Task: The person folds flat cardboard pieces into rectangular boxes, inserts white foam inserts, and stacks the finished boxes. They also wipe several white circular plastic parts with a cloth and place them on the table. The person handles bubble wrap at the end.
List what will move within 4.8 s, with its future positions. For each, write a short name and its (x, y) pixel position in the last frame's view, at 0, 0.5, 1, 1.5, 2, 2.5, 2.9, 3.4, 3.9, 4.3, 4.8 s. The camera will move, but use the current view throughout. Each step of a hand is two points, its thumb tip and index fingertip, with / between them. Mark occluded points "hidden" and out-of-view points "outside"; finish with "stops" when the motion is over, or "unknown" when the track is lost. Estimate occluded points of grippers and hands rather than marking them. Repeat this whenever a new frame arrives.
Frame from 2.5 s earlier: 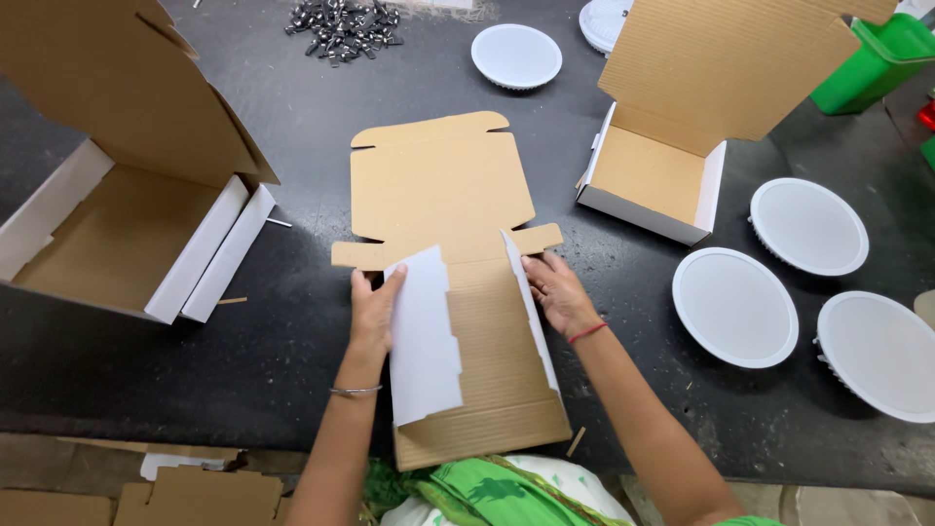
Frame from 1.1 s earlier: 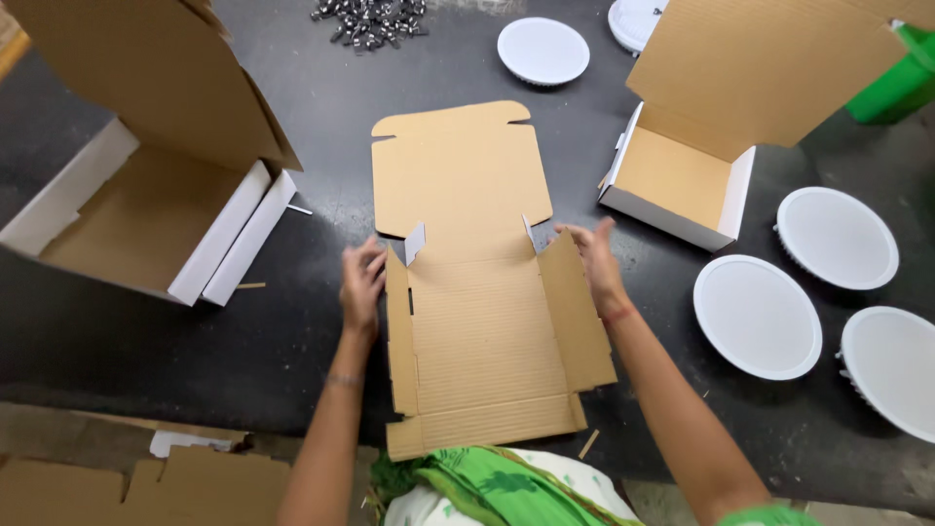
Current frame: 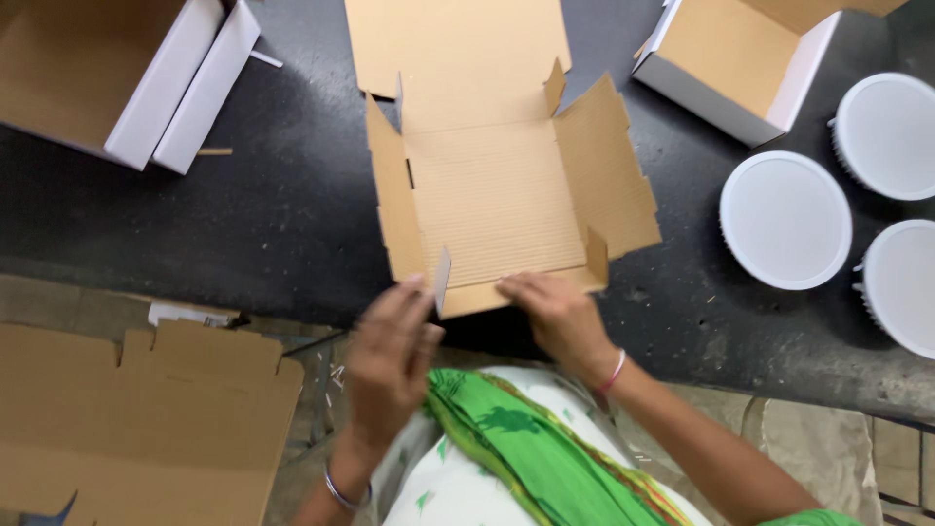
brown and white cardboard box: (489, 175) (491, 166) (493, 167) (495, 163) (507, 181) (501, 187) (486, 155) (480, 167) (475, 158) (458, 120) (447, 112)
left hand: (431, 327)/(423, 295) (360, 104)/(389, 96) (352, 96)/(404, 119) (389, 146)/(380, 148) (446, 193)/(405, 163) (429, 194)/(394, 154) (443, 263)/(423, 255) (505, 263)/(490, 250) (426, 231)/(441, 226) (441, 215)/(423, 188) (432, 246)/(416, 198)
right hand: (525, 299)/(501, 283) (530, 281)/(522, 277) (525, 290)/(520, 283) (517, 303)/(460, 280) (525, 302)/(479, 299) (485, 331)/(502, 296) (552, 265)/(531, 236) (531, 264)/(538, 240) (494, 310)/(499, 273) (588, 215)/(569, 188) (533, 234)/(524, 183)

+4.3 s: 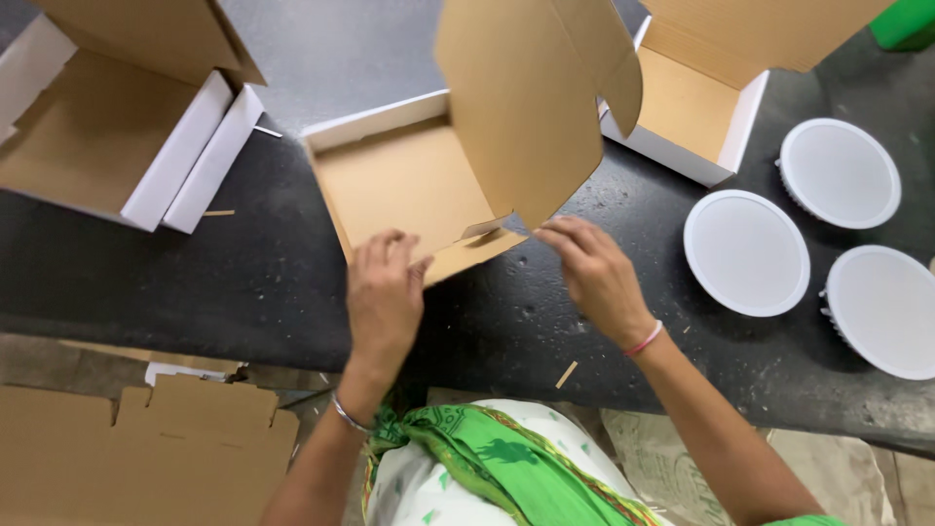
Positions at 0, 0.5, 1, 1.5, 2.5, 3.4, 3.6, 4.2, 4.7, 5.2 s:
brown and white cardboard box: (438, 175) (426, 170) (429, 164) (405, 164) (426, 165) (445, 205) stops
white woven sack: (716, 468) (716, 468) (716, 468) (716, 468) (716, 468) (716, 468) (716, 468) (716, 468) (716, 468) outside
left hand: (426, 261)/(409, 237) (420, 290)/(403, 246) (423, 259)/(420, 256) (396, 233)/(385, 210) (438, 234)/(422, 243) (438, 321)/(442, 304) (470, 347)/(477, 336) (595, 452)/(602, 441) outside (786, 495)/(809, 489)
right hand: (561, 255)/(541, 231) (511, 274)/(499, 228) (498, 230)/(473, 224) (445, 178)/(444, 183) (457, 234)/(461, 225) (565, 325)/(562, 308) (573, 377)/(570, 355) outside outside outside/(705, 524)

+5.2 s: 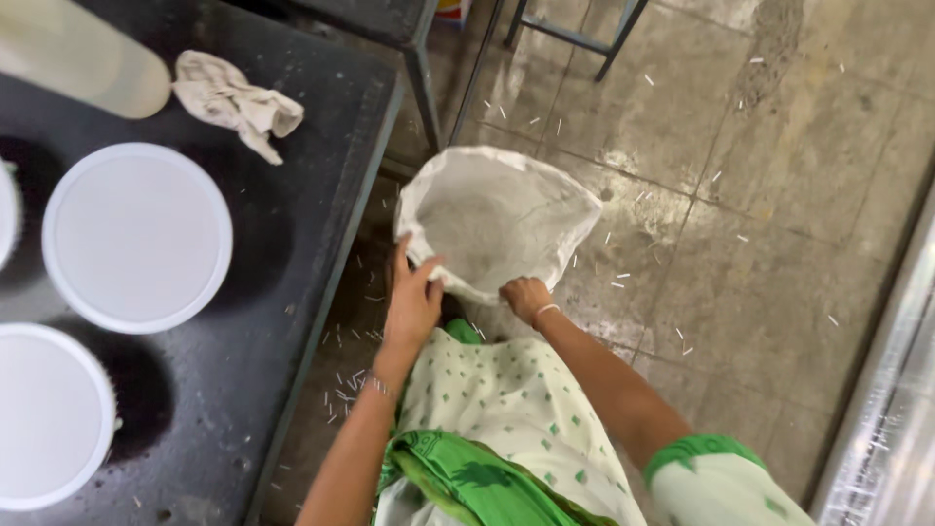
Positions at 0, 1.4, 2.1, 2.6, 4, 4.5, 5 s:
white woven sack: (494, 226) (638, 216) (607, 246) (483, 219) (465, 206) (498, 190) (498, 190)
bundle of clear plastic wrap: hidden hidden hidden (471, 222) (601, 115) outside outside
left hand: (444, 279)/(443, 255) (612, 323)/(602, 250) (438, 301)/(453, 233) (439, 274)/(420, 240) (465, 271)/(443, 239) (427, 135)/(368, 98) (437, 59)/outside
right hand: (506, 293)/(501, 294) (471, 205)/(467, 186) (460, 210)/(455, 212) (502, 202)/(490, 197) (616, 164)/(606, 142) (487, 27)/outside (461, 89)/(441, 66)

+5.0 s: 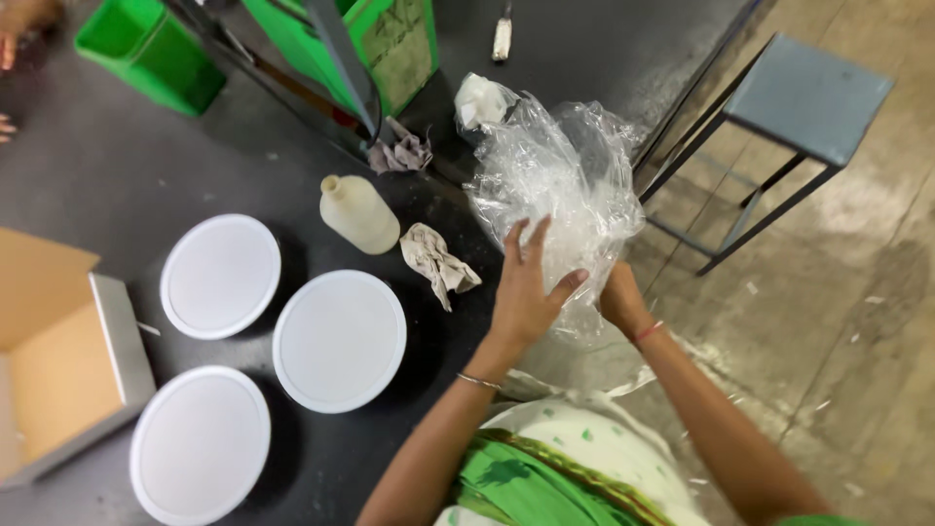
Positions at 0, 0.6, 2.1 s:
bundle of clear plastic wrap: (555, 205) (550, 216) (497, 174)
left hand: (580, 276)/(540, 222) (549, 262)/(537, 232) (453, 183)/(448, 179)
right hand: (584, 285)/(573, 265) (553, 313)/(550, 296) (465, 202)/(461, 216)

